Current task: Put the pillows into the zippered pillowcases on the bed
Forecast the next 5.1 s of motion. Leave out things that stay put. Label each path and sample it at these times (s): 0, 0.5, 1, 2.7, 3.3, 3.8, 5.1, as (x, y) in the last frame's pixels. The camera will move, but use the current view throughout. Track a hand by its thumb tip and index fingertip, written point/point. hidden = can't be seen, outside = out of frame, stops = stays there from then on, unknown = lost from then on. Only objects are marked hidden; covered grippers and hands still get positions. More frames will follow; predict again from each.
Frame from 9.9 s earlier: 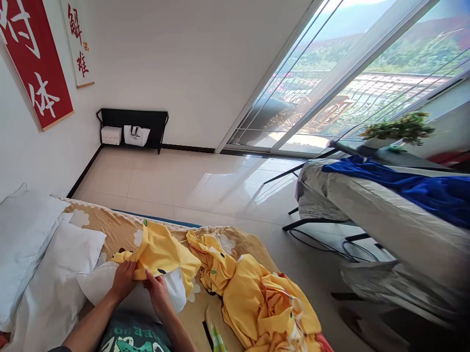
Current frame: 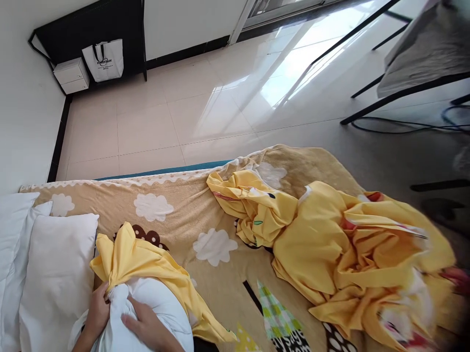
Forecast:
white pillow: (141, 318) (145, 316) (135, 318) (143, 297) (144, 292) (155, 296) (158, 279)
yellow zippered pillowcase: (147, 266) (147, 260) (157, 265) (162, 243) (163, 238) hidden (159, 225)
left hand: (116, 298)/(119, 290) (116, 284)/(116, 277) (117, 271)/(120, 270) (128, 247)/(131, 246) (129, 254)/(134, 247) unknown
right hand: (124, 320)/(120, 304) (146, 273)/(142, 274) (128, 315)/(125, 294) (162, 292)/(152, 272) (157, 263)/(155, 248) (117, 308)/(118, 272) (133, 300)/(129, 272)

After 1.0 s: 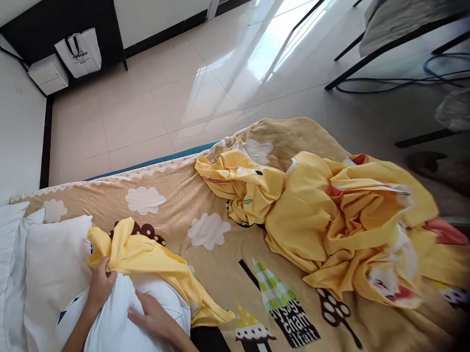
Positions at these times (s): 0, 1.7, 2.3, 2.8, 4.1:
white pillow: (132, 315) (137, 294) (138, 289) (148, 292) (152, 273)
yellow zippered pillowcase: (151, 259) (152, 237) (152, 232) hidden (149, 219)
left hand: (112, 271)/(114, 270) (120, 246)/(123, 244) (120, 253)/(125, 245) unknown
right hand: (124, 313)/(121, 292) (152, 287)/(142, 268) (148, 258)/(147, 243) (111, 309)/(109, 273) (129, 297)/(122, 270)

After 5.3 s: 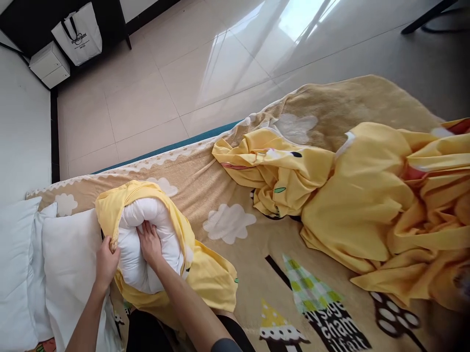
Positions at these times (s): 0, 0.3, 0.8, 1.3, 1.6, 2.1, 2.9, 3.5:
white pillow: (149, 244) (140, 255) (144, 258) (119, 301) (78, 321) (100, 310) (134, 299) (41, 348)
yellow zippered pillowcase: (173, 230) (165, 231) (155, 214) (91, 204) (50, 221) (96, 235) (130, 287) outside
left hand: (117, 246)/(116, 245) (112, 258)/(107, 259) (107, 254)/(110, 256) (29, 306)/(27, 316) outside (34, 292)/(48, 282) (108, 319)/(114, 322) outside
right hand: (142, 239)/(135, 228) (164, 260)/(161, 252) (169, 245)/(171, 246) (238, 295)/(216, 274) (241, 301)/(200, 252) (174, 253)/(160, 239) (201, 286)/(194, 292) outside

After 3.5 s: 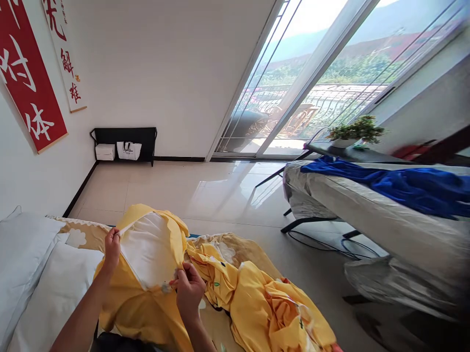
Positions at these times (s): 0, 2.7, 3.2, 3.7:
white pillow: (147, 254) (149, 275) (158, 308) (159, 297)
yellow zippered pillowcase: (145, 288) (153, 291) (160, 294) (161, 278)
right hand: (172, 269)/(171, 273) (187, 286)/(181, 290) unknown

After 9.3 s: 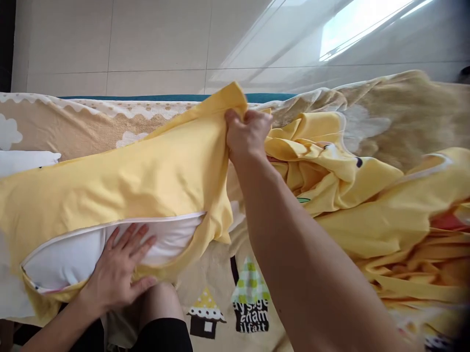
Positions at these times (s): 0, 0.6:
left hand: (152, 275)/(157, 238) (192, 245)/(198, 257)

